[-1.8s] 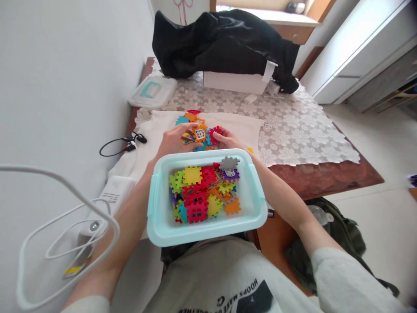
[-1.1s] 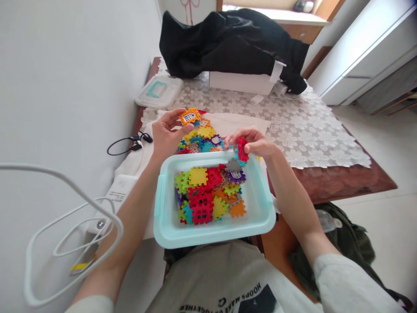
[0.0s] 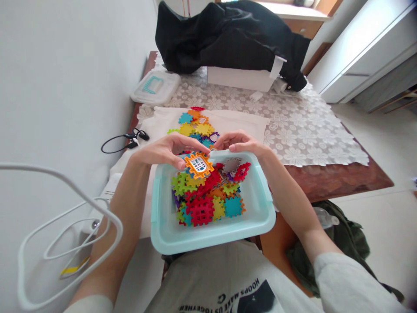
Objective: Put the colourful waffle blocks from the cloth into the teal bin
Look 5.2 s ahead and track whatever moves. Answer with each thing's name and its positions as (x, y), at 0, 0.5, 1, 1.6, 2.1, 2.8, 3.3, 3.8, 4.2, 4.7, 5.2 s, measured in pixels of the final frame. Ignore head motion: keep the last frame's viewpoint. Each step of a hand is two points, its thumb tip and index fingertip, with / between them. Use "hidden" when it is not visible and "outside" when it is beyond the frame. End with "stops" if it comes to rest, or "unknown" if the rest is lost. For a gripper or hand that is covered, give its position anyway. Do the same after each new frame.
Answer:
orange window block with blue block: (198, 165) (228, 206) stops
bunch of green, blue and red blocks: hidden hidden (184, 143) (187, 138) (182, 124) (211, 209) stops
yellow and blue waffle blocks: hidden hidden hidden hidden hidden hidden (192, 135) (184, 130) (178, 122) (206, 167) (206, 167)
left hand: (189, 172)/(207, 156) (192, 146)/(184, 126) (185, 153)/(182, 136) (187, 137)/(185, 132) (187, 122)/(176, 112) (183, 140)/(193, 143) (201, 153)/(196, 127) (191, 137)/(189, 129) (185, 126)/(182, 121) (198, 128)/(202, 132) (200, 149)/(202, 136)
right hand: (230, 151)/(216, 148) (231, 126)/(222, 134) (217, 139)/(220, 128) (216, 133)/(216, 131) (231, 119)/(223, 126) (236, 115)/(228, 125) (234, 119)/(222, 137) (226, 125)/(218, 140) (229, 124)/(217, 139) (231, 156)/(239, 157) (228, 153)/(239, 154)

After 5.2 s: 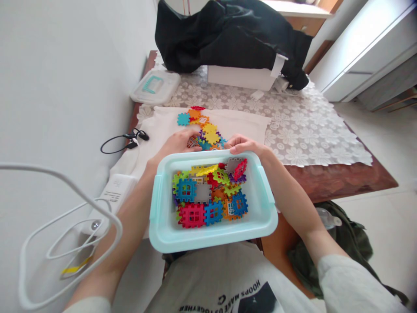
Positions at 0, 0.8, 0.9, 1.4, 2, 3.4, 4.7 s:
teal plastic bin: (213, 200) (214, 195) (214, 195) (213, 193) (213, 189) (216, 189) (216, 190)
grey window block with orange block: (194, 143) (191, 177) (186, 189) stops
left hand: (201, 149)/(202, 136) (184, 151)/(208, 141) (189, 127)/(205, 131) (197, 150)/(204, 138) (181, 147)/(189, 138) (179, 146)/(189, 134) (182, 146)/(188, 131)
right hand: (229, 153)/(241, 155) (229, 151)/(240, 151) (230, 152)/(241, 152) (230, 151)/(241, 152) (233, 138)/(241, 150) (222, 157)/(215, 132) (215, 152)/(212, 129)

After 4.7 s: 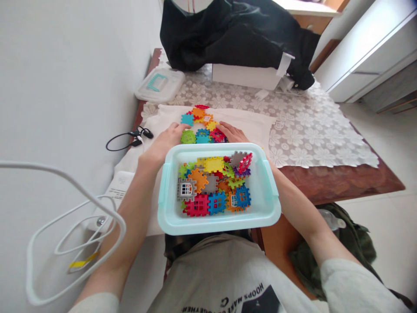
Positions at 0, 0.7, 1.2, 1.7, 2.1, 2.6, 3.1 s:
bunch of lime green waffle blocks: (188, 137) (185, 137) (175, 143) (179, 140) (187, 136) (203, 161) (203, 161)
left hand: (185, 144)/(191, 130) (189, 138)/(187, 126) (185, 151)/(183, 149) (186, 148)/(185, 140) (192, 141)/(195, 125) (204, 137)/(201, 132) (199, 143)/(204, 128)

